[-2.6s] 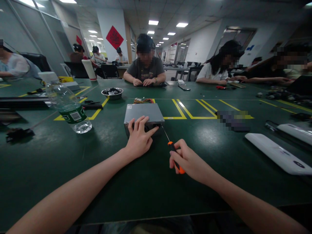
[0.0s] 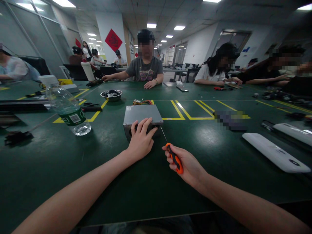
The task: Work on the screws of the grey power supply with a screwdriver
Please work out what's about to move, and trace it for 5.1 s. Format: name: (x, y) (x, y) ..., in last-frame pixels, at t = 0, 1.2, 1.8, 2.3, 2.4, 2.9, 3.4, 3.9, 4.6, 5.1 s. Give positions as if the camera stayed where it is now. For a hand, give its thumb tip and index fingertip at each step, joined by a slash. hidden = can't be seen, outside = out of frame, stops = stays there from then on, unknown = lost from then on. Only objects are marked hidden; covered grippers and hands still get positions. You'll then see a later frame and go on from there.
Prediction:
orange and black screwdriver: (172, 151) (176, 151) (169, 152) (167, 151) (167, 151) (166, 149) (157, 153) (162, 152) stops
right hand: (169, 146)/(166, 148) (173, 142)/(168, 147) (167, 144)/(163, 153) (165, 143)/(160, 152) (164, 143)/(160, 151) (163, 142)/(159, 149) (156, 145)/(154, 148) stops

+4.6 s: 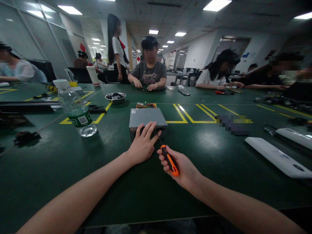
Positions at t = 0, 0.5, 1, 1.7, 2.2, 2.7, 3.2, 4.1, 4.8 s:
orange and black screwdriver: (167, 155) (167, 154) (168, 153) (167, 154) (170, 153) (167, 155) (168, 155) (180, 154) (178, 154)
left hand: (152, 144)/(161, 132) (153, 145)/(162, 132) (153, 145)/(162, 132) (153, 145)/(161, 132) (151, 144)/(159, 136) (153, 132)/(154, 125) (153, 130)/(153, 126) (153, 137)/(159, 131) (154, 140)/(162, 131)
right hand: (165, 148)/(160, 152) (164, 148)/(162, 152) (164, 147)/(163, 151) (166, 147)/(160, 152) (167, 145)/(163, 151) (165, 146)/(161, 151) (165, 146)/(162, 152) (178, 146)/(175, 152) (175, 146)/(173, 152)

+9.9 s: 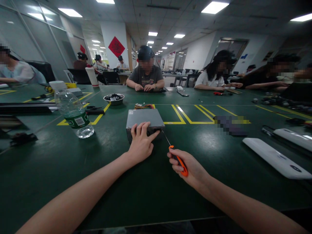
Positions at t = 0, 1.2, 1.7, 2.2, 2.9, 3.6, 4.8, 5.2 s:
orange and black screwdriver: (175, 155) (178, 154) (178, 153) (171, 156) (167, 155) stops
left hand: (150, 142)/(159, 132) (155, 142)/(162, 133) (156, 141)/(163, 131) (154, 144)/(163, 135) (152, 145)/(159, 133) stops
right hand: (170, 149)/(171, 152) (175, 146)/(172, 150) (176, 146)/(173, 150) (168, 148)/(165, 156) (165, 147)/(161, 154) (161, 149)/(161, 152) stops

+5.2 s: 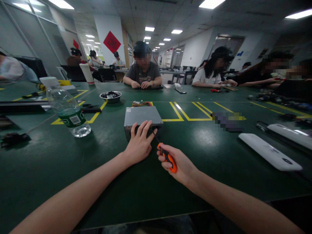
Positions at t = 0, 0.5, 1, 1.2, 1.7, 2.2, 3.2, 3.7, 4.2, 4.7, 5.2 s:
orange and black screwdriver: (165, 151) (164, 151) (164, 152) (165, 152) (165, 152) (165, 152) (167, 150) (167, 152) (173, 155) (177, 152) (175, 151)
right hand: (161, 145)/(159, 148) (162, 144)/(159, 148) (161, 145)/(158, 149) (160, 146)/(160, 148) (161, 146)/(160, 149) (161, 145)/(160, 149) (164, 142)/(161, 147) (164, 143)/(161, 147) (169, 145)/(165, 150) (173, 144)/(172, 148) (172, 144)/(171, 148)

